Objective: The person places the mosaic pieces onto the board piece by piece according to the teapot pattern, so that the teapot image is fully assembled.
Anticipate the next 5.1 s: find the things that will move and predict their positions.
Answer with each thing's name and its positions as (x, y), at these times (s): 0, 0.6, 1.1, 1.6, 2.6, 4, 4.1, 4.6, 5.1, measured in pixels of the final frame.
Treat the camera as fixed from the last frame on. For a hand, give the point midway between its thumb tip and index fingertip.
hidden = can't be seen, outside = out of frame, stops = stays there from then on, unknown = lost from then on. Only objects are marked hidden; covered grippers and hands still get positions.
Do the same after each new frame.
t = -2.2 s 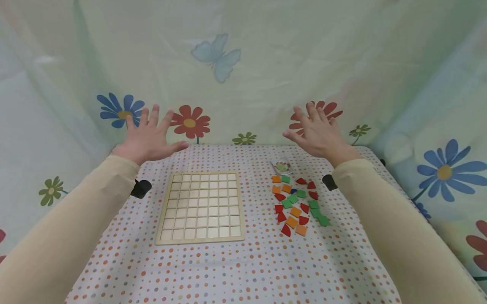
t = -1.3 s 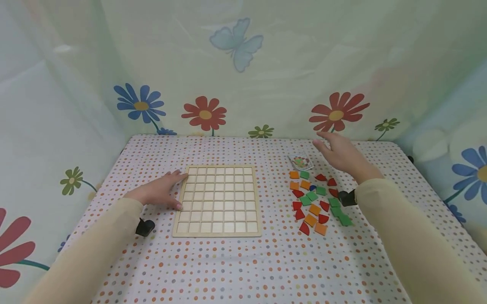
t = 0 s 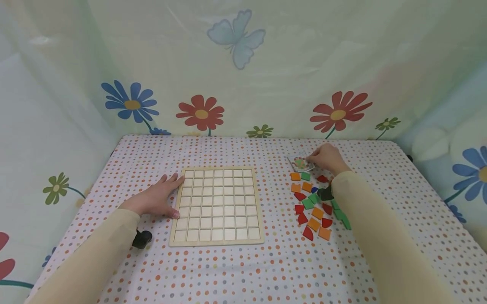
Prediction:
teapot pattern card: (301, 164) (277, 171) (268, 177) stops
blue semicircle piece: (314, 190) hidden hidden hidden (314, 190) (266, 170) (255, 169) (225, 170) (217, 174)
right hand: (321, 160) (298, 169) (288, 176) (287, 177) (325, 188) (279, 172) (269, 171) (238, 173) (230, 176)

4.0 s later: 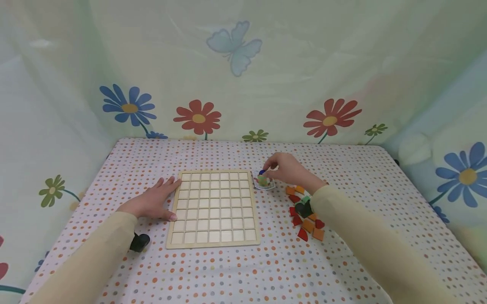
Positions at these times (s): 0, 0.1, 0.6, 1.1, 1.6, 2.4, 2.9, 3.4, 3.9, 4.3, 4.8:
blue semicircle piece: (262, 172) (252, 172) (222, 173) (214, 176) stops
right hand: (275, 174) (265, 174) (235, 175) (227, 178) (226, 177) (226, 176) (239, 168) (300, 171) (307, 196) (306, 213) (310, 227)

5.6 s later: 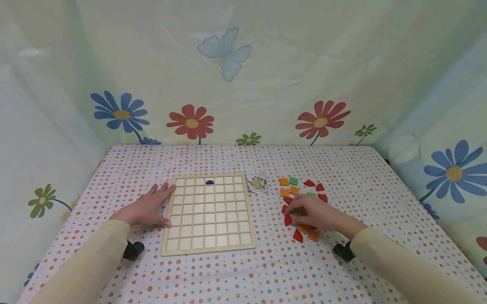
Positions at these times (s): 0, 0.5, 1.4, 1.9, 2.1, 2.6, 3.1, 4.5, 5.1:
red quarter-circle piece: (288, 220) (284, 214) (222, 190) (205, 186) (200, 188) stops
right hand: (298, 221) (294, 214) (235, 191) (216, 187) (213, 188) (211, 190) (211, 187) (275, 172) (307, 184)

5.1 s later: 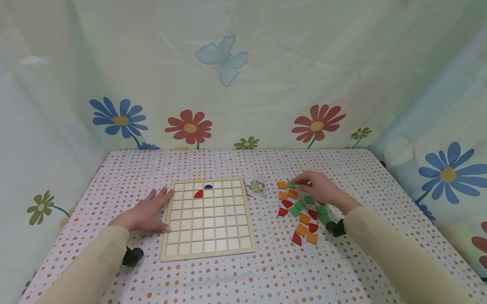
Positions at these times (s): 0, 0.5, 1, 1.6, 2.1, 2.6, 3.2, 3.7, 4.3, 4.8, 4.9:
orange square piece: (283, 196) (283, 196) (283, 195) (282, 195) (280, 190) (251, 185) (217, 191) (209, 193) stops
right hand: (305, 186) (297, 196) (295, 197) (294, 197) (294, 192) (264, 186) (230, 192) (223, 194) stops

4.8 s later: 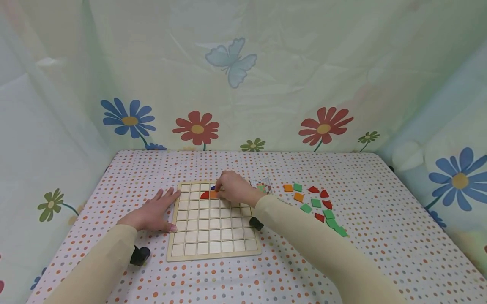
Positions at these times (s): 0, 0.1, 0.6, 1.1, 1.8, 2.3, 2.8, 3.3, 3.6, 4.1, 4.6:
red quarter-circle piece: (324, 194) (324, 194) (324, 194) (324, 194) (324, 194) (324, 194) (325, 193) (326, 193) (325, 192) (319, 183) (271, 181)
right hand: (227, 195) (227, 195) (246, 183) (293, 186) (332, 185) (334, 190) (336, 195) (335, 195) (335, 195) (327, 187) (280, 184)

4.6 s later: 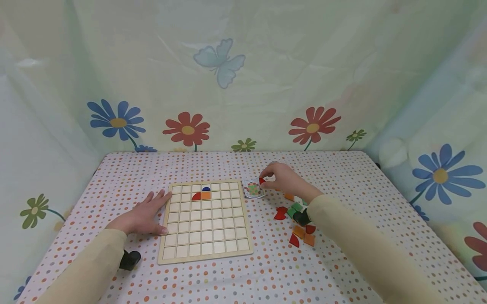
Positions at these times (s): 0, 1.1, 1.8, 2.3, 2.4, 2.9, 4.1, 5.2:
red quarter-circle piece: (262, 181) (216, 192) stops
green square piece: (297, 207) (297, 207) (297, 207) (297, 207) (297, 207) (297, 207) (297, 207) (284, 192)
right hand: (271, 183) (225, 195) (227, 191) (230, 194) (230, 193) (235, 189) (308, 204) (296, 194)

